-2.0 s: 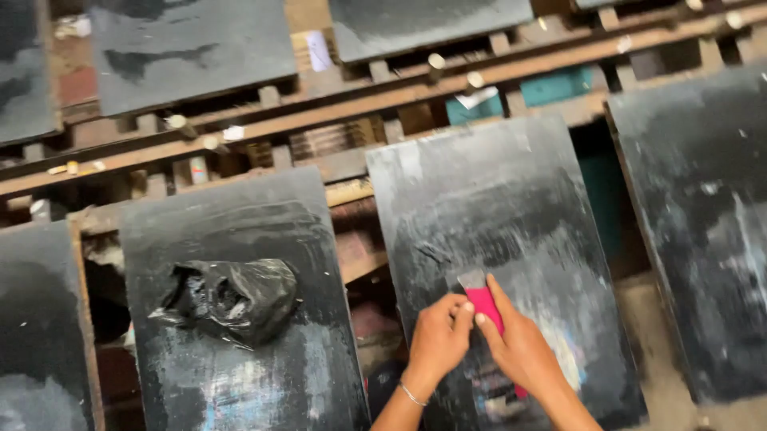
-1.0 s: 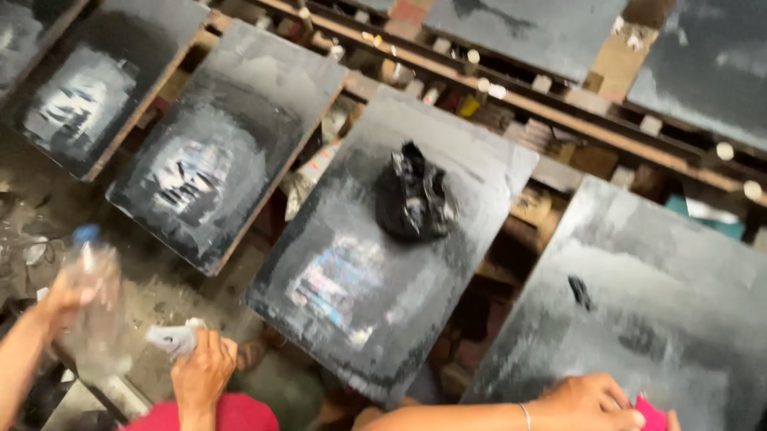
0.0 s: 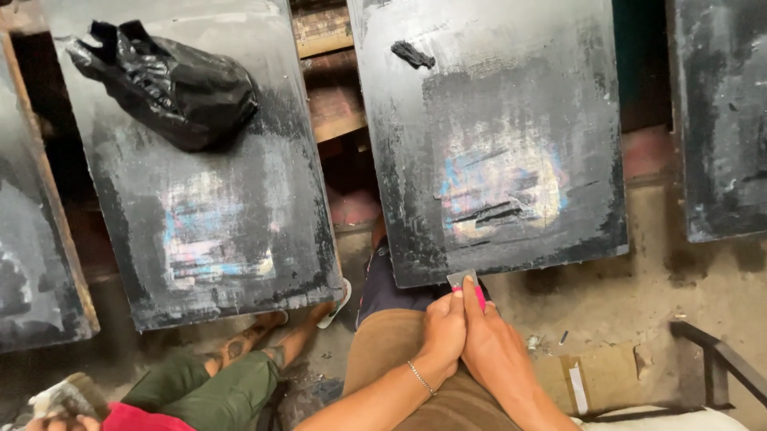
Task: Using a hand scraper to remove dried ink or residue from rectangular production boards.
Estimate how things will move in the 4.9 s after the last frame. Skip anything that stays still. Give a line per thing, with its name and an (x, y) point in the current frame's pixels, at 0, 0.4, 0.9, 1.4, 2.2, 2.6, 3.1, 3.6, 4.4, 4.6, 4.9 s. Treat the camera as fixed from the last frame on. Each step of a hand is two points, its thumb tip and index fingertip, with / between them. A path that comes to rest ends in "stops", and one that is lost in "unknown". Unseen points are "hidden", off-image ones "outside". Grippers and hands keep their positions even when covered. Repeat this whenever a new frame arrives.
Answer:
pink hand scraper: (477, 299) (471, 281) (447, 159) (460, 161) (491, 288) (489, 265) (481, 196) (456, 121) (523, 197) (510, 257) (481, 291)
left hand: (459, 294)/(468, 315) (454, 274)/(456, 295) (430, 157)/(443, 167) (444, 156)/(461, 165) (473, 274)/(479, 299) (472, 254)/(476, 275) (465, 195)/(473, 205) (440, 119)/(445, 131) (435, 75)/(437, 95) (482, 208)/(472, 248) (466, 279)/(482, 285)
right hand: (459, 326)/(468, 279) (450, 298)/(463, 257) (424, 161)/(435, 131) (450, 166)/(448, 136) (471, 303)/(483, 266) (469, 287)/(480, 242) (462, 199)/(467, 173) (444, 120)/(446, 97) (507, 199)/(515, 158) (505, 264)/(507, 224) (472, 308)/(474, 269)

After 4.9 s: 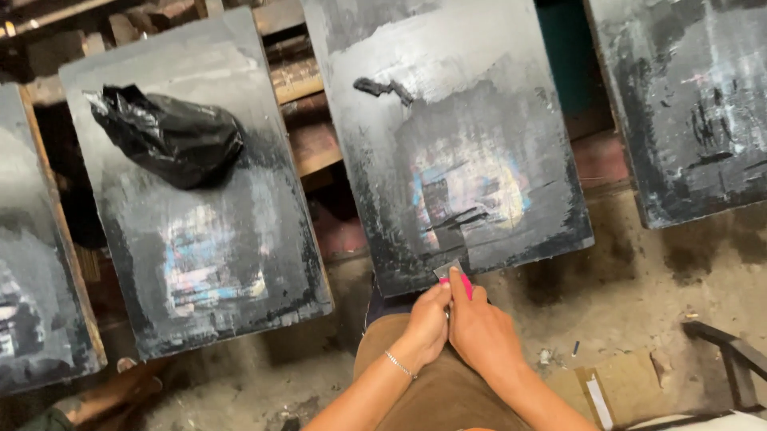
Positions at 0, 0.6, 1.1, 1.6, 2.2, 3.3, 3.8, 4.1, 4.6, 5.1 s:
pink hand scraper: (463, 290) (450, 258) (423, 171) (417, 145) (511, 267) (487, 253) (464, 167) (444, 102) (472, 152) (505, 243)
left hand: (448, 280)/(465, 285) (440, 256)/(446, 260) (410, 169)/(414, 177) (401, 111)/(409, 120) (386, 99)/(377, 94) (472, 246)/(482, 253) (451, 167)/(459, 177) (435, 105)/(445, 113) (407, 81)/(411, 87) (395, 103)/(370, 84)
right hand: (454, 306)/(454, 269) (440, 272)/(441, 237) (405, 175)/(416, 150) (413, 145)/(416, 110) (505, 269)/(513, 230) (474, 255)/(477, 226) (446, 176)/(453, 149) (430, 102)/(432, 79) (467, 162)/(477, 120) (500, 251)/(507, 211)

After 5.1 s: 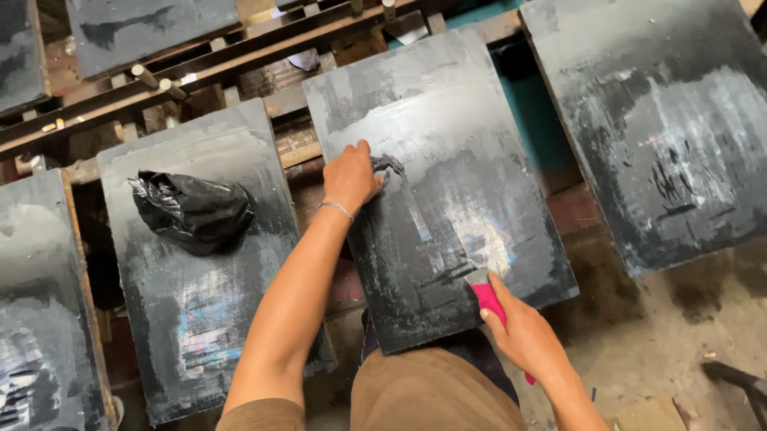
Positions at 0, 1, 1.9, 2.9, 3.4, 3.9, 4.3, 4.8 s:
pink hand scraper: (490, 303) (449, 266) (458, 236) (519, 345) (519, 345) (496, 281) (449, 177) (470, 207)
left hand: (385, 177)/(363, 162) (437, 264)/(448, 269) (407, 174)/(417, 181) (503, 339)/(505, 355) (502, 337)/(507, 355) (481, 281)/(490, 289) (440, 185)/(450, 189) (400, 158)/(409, 159)
right hand: (485, 311)/(491, 272) (438, 276)/(439, 248) (454, 246)/(461, 208) (511, 363)/(511, 328) (507, 367)/(509, 327) (491, 291)/(484, 259) (439, 184)/(436, 162) (467, 214)/(469, 177)

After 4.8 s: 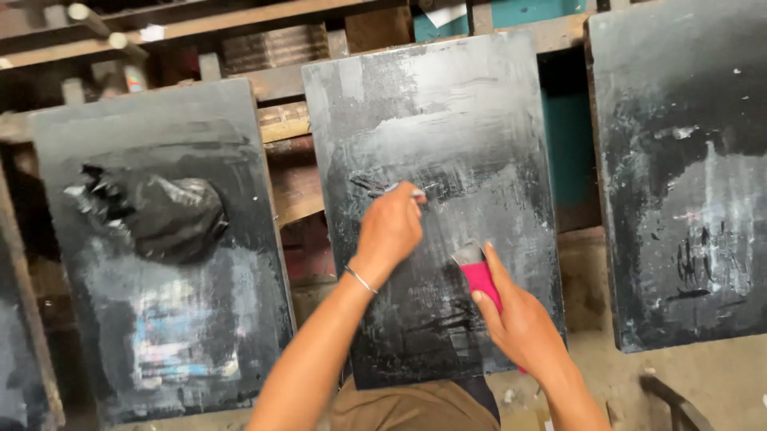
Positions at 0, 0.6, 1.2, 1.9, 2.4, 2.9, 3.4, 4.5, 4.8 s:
pink hand scraper: (482, 286) (521, 392) (520, 396) (519, 310) (479, 200) (532, 338) (562, 408) (555, 355) (546, 292)
left hand: (411, 205)/(421, 204) (408, 238)/(413, 221) (506, 394)/(515, 403) (518, 297)/(529, 301) (469, 194)/(478, 193) (404, 215)/(403, 199) (501, 350)/(483, 360) (534, 341)/(552, 354) (527, 284)/(539, 291)
right hand: (478, 296)/(486, 246) (522, 413)/(525, 369) outside/(522, 392) (519, 328)/(510, 294) (472, 224)/(468, 196) (530, 353)/(537, 298) (563, 424)/(566, 383) (546, 378)/(542, 329) (542, 316)/(534, 277)

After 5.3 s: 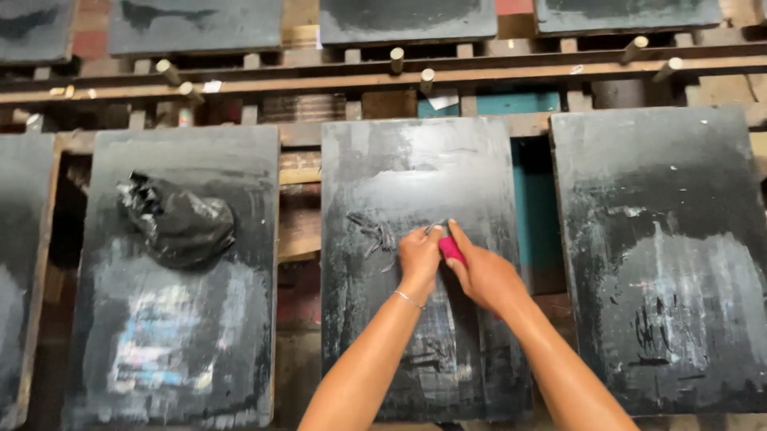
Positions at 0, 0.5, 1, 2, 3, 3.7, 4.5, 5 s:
pink hand scraper: (452, 251) (508, 398) outside (471, 289) outside (503, 413) (458, 253) (487, 312)
left hand: (438, 229)/(440, 238) (378, 263)/(392, 272) (524, 430)/outside (438, 245)/(442, 247) (363, 265)/(366, 246) (491, 396)/(501, 410) (453, 234)/(456, 238) (436, 255)/(440, 252)
right hand: (453, 262)/(452, 225) (504, 408)/(513, 359) outside/(539, 421) (473, 302)/(479, 258) outside/(529, 418) outside/(497, 393) (454, 254)/(455, 226) (482, 327)/(493, 279)

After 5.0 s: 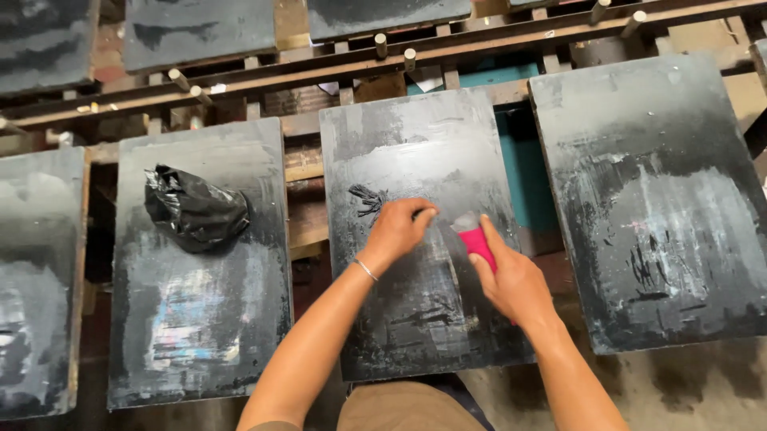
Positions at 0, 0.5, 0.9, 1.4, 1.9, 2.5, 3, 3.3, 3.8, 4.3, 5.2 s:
pink hand scraper: (479, 249) (509, 287) (516, 294) (536, 326) (541, 379) (380, 312) (227, 213) (166, 188) (203, 200) (157, 212) (72, 254)
black plastic bag: (198, 211) (198, 211) (198, 211) (198, 211) (198, 211) (198, 211) (198, 211) (198, 211) (204, 217) (196, 226) (162, 260)
clump of dark ink scrapings: (369, 200) (384, 189) (378, 201) (372, 215) (365, 229) (360, 221) (237, 248) (147, 268) (181, 196) hidden hidden
left hand: (431, 210)/(435, 208) (386, 203)/(386, 188) (394, 222)/(401, 208) (390, 225)/(386, 221) (365, 219)/(371, 218) (369, 235)/(360, 223) (283, 248)/(286, 249) (128, 241)/(136, 248) (177, 191)/(184, 196) (154, 210)/(162, 220) (77, 245)/(83, 248)
right hand: (476, 262)/(482, 220) (504, 289)/(513, 256) (512, 298)/(521, 265) (533, 330)/(543, 292) (528, 380)/(545, 337) (355, 314)/(376, 285) (198, 229)/(224, 208) (164, 210)/(173, 188) (182, 203)/(190, 191) (134, 214)/(144, 205) (49, 266)/(58, 255)

